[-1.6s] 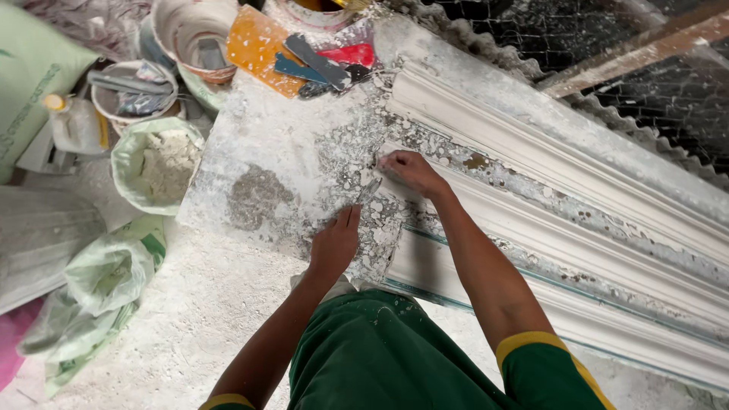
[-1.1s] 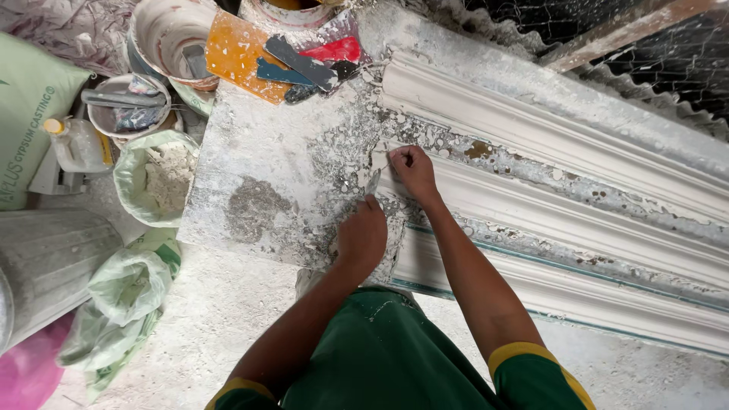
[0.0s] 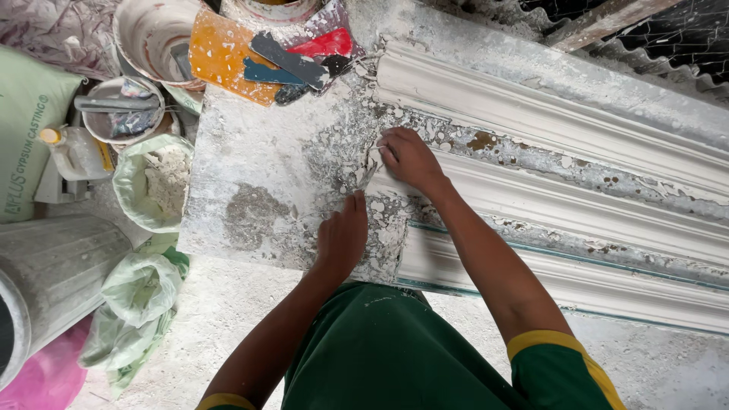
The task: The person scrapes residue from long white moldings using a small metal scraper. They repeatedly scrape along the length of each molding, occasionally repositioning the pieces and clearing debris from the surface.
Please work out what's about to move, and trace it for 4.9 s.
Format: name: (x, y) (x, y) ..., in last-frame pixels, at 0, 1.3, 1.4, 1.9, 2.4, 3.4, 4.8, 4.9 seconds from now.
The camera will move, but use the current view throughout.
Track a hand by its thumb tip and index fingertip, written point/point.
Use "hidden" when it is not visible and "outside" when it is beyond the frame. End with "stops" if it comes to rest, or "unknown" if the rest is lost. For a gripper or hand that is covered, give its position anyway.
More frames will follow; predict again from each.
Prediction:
small metal scraper: (366, 180) (368, 170) (363, 168) (361, 176) (375, 168) (360, 136) (409, 162) (438, 169)
left hand: (356, 216)/(352, 192) (363, 200)/(358, 181) (359, 190)/(356, 186) (353, 204)/(351, 185) (364, 198)/(360, 179) (358, 162)/(351, 146) (395, 175)/(396, 165) (409, 180)/(411, 167)
right hand: (384, 151)/(382, 147) (380, 146)/(383, 146) (381, 146)/(382, 145) (386, 155)/(388, 154) (383, 144)/(383, 146) (396, 165)/(395, 157) (438, 175)/(424, 153) (458, 180)/(445, 157)

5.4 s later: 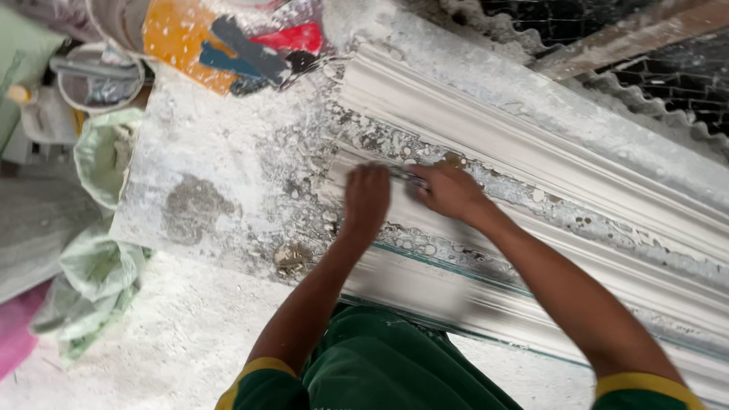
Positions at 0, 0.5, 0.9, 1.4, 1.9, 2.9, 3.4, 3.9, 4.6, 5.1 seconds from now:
small metal scraper: (399, 173) (374, 160) (389, 177) (418, 182) (469, 207) (516, 214) (531, 228) (577, 253) (633, 277) (687, 280)
left hand: (371, 179)/(372, 167) (380, 186)/(381, 175) (360, 178)/(371, 166) (386, 161)/(403, 165) (447, 192)/(449, 194) (494, 192)/(504, 194) (506, 211)/(522, 215) (557, 243)/(557, 237) (610, 262)/(611, 259) (682, 260)/(675, 260)
right hand: (408, 190)/(400, 169) (380, 242)/(392, 203) (458, 243)/(484, 224) (459, 242)/(482, 225) (458, 246)/(479, 229) (564, 282)/(590, 276) (574, 288)/(601, 283) (584, 294)/(610, 286) (567, 298)/(588, 288) (666, 342)/(685, 336)

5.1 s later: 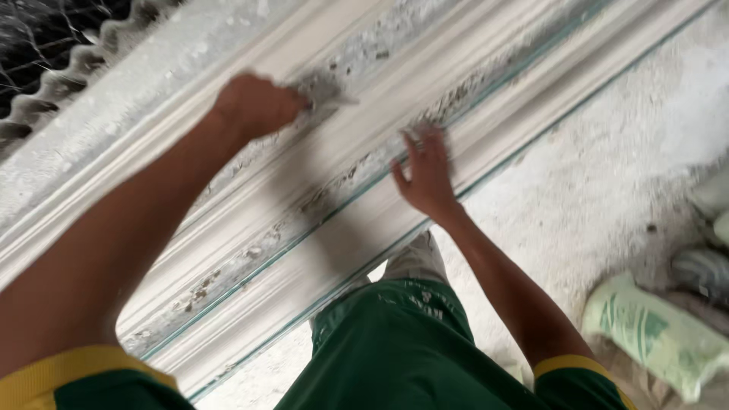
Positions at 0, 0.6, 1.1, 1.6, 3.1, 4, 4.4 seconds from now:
small metal scraper: (325, 102) (392, 67) (441, 35) (402, 60) outside outside outside
left hand: (279, 109)/(292, 106) (354, 82)/(361, 71) (401, 57)/(413, 41) (368, 86)/(388, 58) outside outside outside
right hand: (394, 162)/(406, 132) (443, 99)/(463, 60) (456, 102)/(466, 65) outside outside outside outside

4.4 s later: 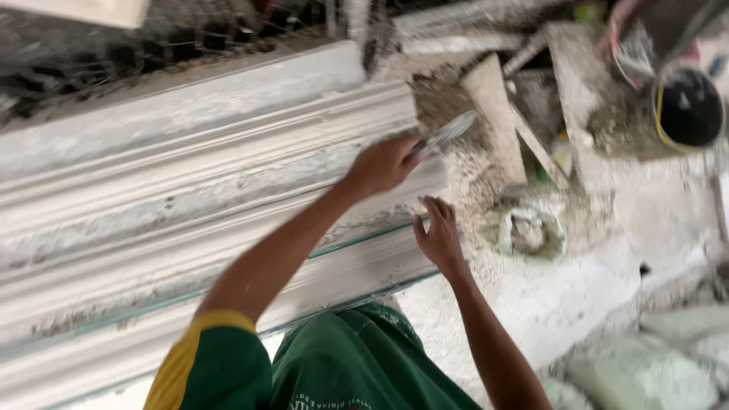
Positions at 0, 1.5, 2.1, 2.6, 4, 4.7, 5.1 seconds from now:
small metal scraper: (444, 134) outside outside outside outside outside outside
left hand: (419, 156)/(417, 149) outside outside outside outside outside outside
right hand: (418, 217)/(422, 199) outside outside outside outside outside outside

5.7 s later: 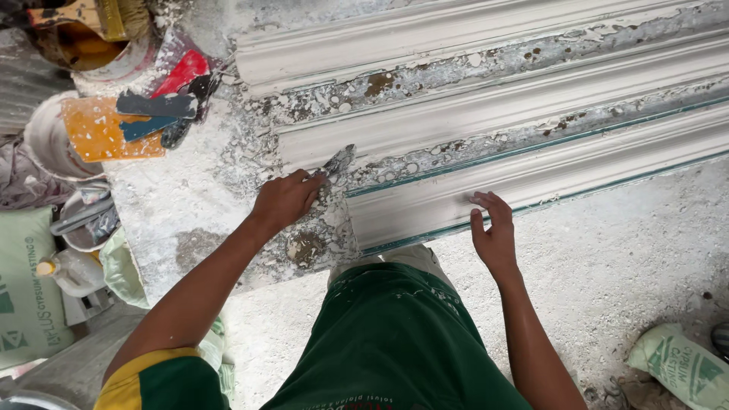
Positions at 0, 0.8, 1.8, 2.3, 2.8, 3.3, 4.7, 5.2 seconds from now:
small metal scraper: (335, 165) (352, 159) (371, 156) (385, 152) (448, 133) (508, 112) (598, 102) (696, 75)
left hand: (323, 191)/(332, 179) (339, 180)/(345, 171) (349, 184)/(357, 171) (373, 174)/(379, 163) (425, 157)/(432, 152) (481, 137)/(487, 126) (577, 123)/(579, 115) (673, 91)/(669, 89)
right hand: (472, 210)/(470, 200) (482, 228)/(479, 217) (496, 234)/(496, 223) (498, 236)/(498, 224) (509, 239)/(506, 223) (575, 210)/(568, 198) (660, 151)/(658, 141) outside

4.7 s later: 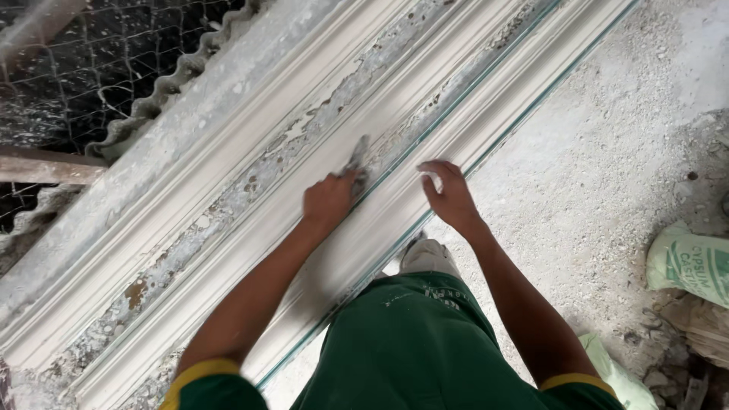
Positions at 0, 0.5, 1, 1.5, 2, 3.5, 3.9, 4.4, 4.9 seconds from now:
small metal scraper: (355, 158) (437, 72) (447, 52) (481, 23) (501, 18) (509, 15) outside outside outside
left hand: (348, 189)/(351, 176) (425, 98)/(426, 94) (436, 80)/(439, 72) (473, 51)/(470, 46) (499, 47)/(499, 36) (512, 33)/(512, 28) (529, 21)/(527, 11) (530, 19)/(530, 10) (544, 7)/outside
right hand: (425, 177)/(421, 168) (495, 134)/(490, 125) (604, 86)/(599, 76) (655, 49)/(650, 39) outside outside outside outside outside

